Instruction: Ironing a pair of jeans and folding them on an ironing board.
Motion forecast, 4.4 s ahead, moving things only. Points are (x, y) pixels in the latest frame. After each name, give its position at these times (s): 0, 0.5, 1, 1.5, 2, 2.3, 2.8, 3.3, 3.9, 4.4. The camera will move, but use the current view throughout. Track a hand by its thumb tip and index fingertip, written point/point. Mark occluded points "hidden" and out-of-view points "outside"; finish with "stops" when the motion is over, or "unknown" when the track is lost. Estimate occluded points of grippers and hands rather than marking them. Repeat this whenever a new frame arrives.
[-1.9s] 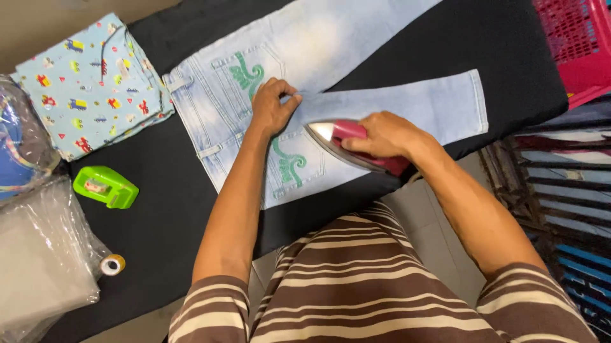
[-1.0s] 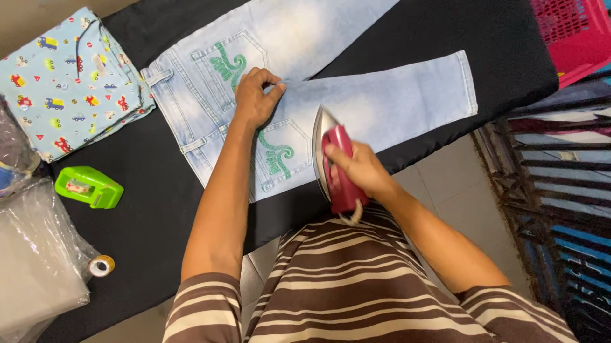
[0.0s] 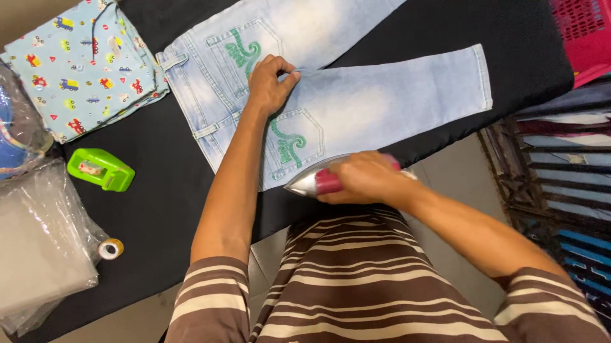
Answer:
pink clothes iron: (342, 178) (357, 161) (373, 164) (338, 107) (347, 135) (360, 108) (419, 84) (433, 89) (403, 76) (397, 82)
left hand: (298, 76)/(290, 73) (298, 76)/(290, 74) (299, 75)/(291, 72) (303, 72)/(290, 73) (303, 69)/(290, 71) (304, 69)/(292, 71) (330, 86)/(312, 59) (364, 101)/(343, 68) (359, 97)/(342, 67) (351, 95)/(337, 67)
right hand: (325, 202)/(338, 180) (347, 183)/(358, 168) (357, 182)/(373, 171) (328, 81)/(335, 100) (334, 106)/(352, 116) (350, 88)/(369, 98) (414, 59)/(423, 76) (426, 64)/(424, 79) (392, 61)/(391, 73) (388, 69)/(388, 79)

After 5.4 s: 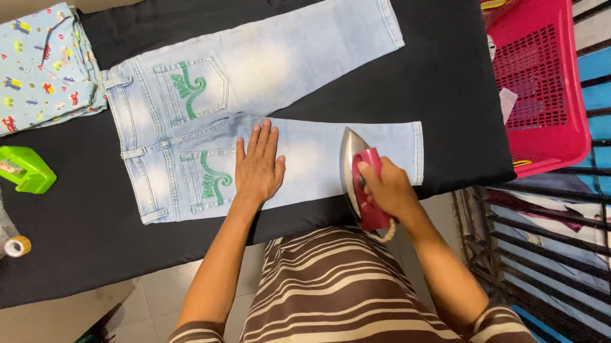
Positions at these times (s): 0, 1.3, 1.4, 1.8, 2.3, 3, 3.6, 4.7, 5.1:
pink clothes iron: (365, 181) (403, 150) (400, 144) (398, 165) (395, 182) (381, 170) (379, 173) (445, 156) (423, 166)
right hand: (361, 159)/(366, 170) (407, 127)/(405, 142) (405, 122)/(403, 137) (399, 140)/(399, 156) (395, 160)/(397, 174) (380, 152)/(385, 166) (377, 154)/(380, 165) (456, 138)/(449, 150) (425, 143)/(431, 156)

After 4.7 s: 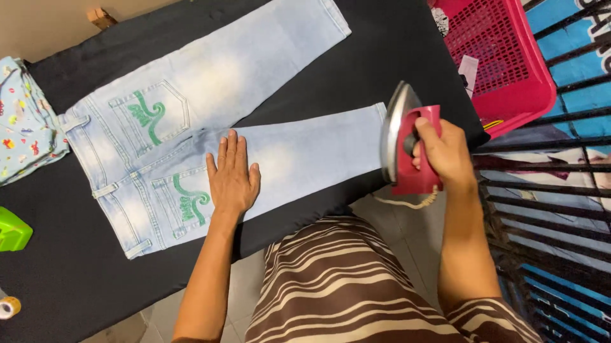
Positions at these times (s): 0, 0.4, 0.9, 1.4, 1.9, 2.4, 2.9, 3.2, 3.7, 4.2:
pink clothes iron: (411, 141) (394, 154) (408, 80) (412, 75) stops
light blue jeans: (220, 129) (220, 129) (220, 129) (212, 140) (217, 170) (228, 117) (218, 119) (222, 114) stops
left hand: (255, 166)/(241, 139) (253, 167)/(239, 139) (231, 190)/(215, 168) (144, 260)/(136, 242) (111, 266)/(104, 258) (76, 132)/(60, 134) (84, 167)/(78, 169) (67, 177)/(63, 180) (129, 202)/(130, 208) (104, 189)/(81, 204)
right hand: (417, 123)/(414, 135) (389, 132)/(398, 143) (398, 66)/(424, 44) (383, 177)/(378, 166) (411, 153)/(410, 151) (344, 23)/(351, 27) (332, 26)/(343, 22) (333, 33)/(350, 19) (336, 28)/(349, 19) (333, 21)/(356, 19)

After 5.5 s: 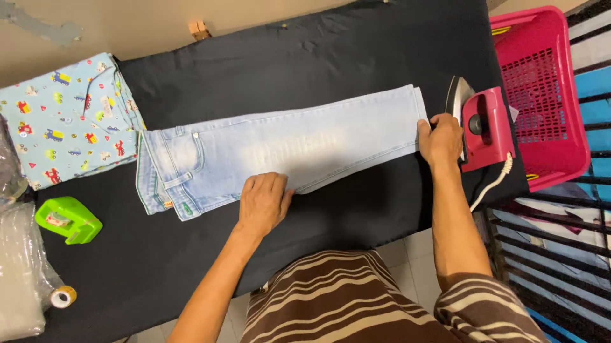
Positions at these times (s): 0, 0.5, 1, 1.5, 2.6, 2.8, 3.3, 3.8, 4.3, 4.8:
pink clothes iron: (479, 127) (479, 127) (479, 127) (475, 123) (341, 153) (339, 135) (357, 138) (378, 135) (393, 139) (403, 140)
left hand: (290, 190)/(284, 177) (181, 139)/(164, 122) (164, 140)/(158, 141) (223, 145)/(197, 118) (307, 155)/(292, 122) stops
right hand: (422, 123)/(433, 124) (421, 118)/(427, 118) (418, 111)/(425, 113) (477, 114)/(512, 105) (334, 136)/(356, 134) (335, 119)/(358, 117) (356, 122)/(379, 121) (376, 116)/(400, 117) (393, 118)/(417, 121) (404, 119)/(428, 124)

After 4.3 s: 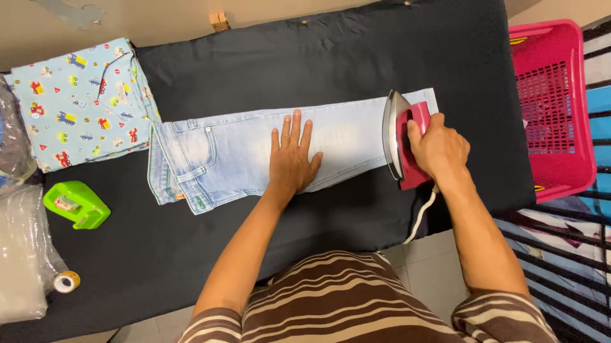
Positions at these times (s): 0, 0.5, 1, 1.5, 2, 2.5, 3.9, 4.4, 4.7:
pink clothes iron: (408, 142) (417, 144) (415, 143) (410, 122) (342, 144) (351, 149) (418, 149) (433, 159) (440, 125)
right hand: (410, 121)/(433, 126) (421, 123)/(444, 130) (424, 122)/(446, 130) (417, 102)/(427, 111) (340, 128)/(359, 130) (348, 131)/(368, 131) (427, 124)/(444, 133) (435, 138)/(454, 141) (443, 109)/(464, 112)

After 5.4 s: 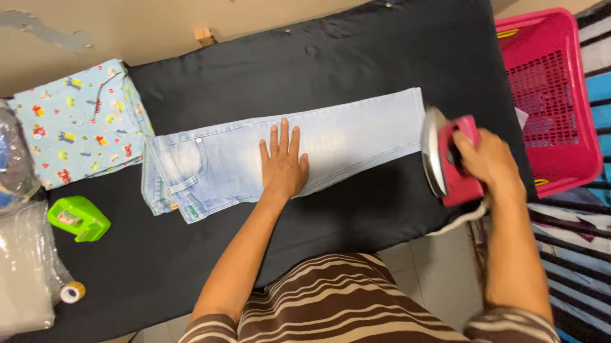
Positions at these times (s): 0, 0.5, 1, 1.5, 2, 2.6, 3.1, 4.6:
pink clothes iron: (452, 158) (276, 156) (226, 148) (215, 154) (209, 154) (200, 156) (316, 155) (492, 137)
light blue jeans: (287, 156) (287, 156) (287, 156) (287, 156) (287, 156) (287, 156) (287, 156) (257, 147)
left hand: (306, 155)/(295, 126) (199, 180)/(171, 160) (197, 180)/(173, 161) (193, 178)/(152, 165) (188, 180)/(160, 165) (187, 180)/(166, 162) (183, 184)/(161, 165) (308, 133)/(308, 137)
right hand: (457, 133)/(468, 141) (273, 150)/(291, 137) (217, 146)/(243, 130) (211, 151)/(236, 135) (206, 157)/(227, 136) (196, 157)/(219, 139) (313, 139)/(328, 135) (321, 176)/(322, 151)

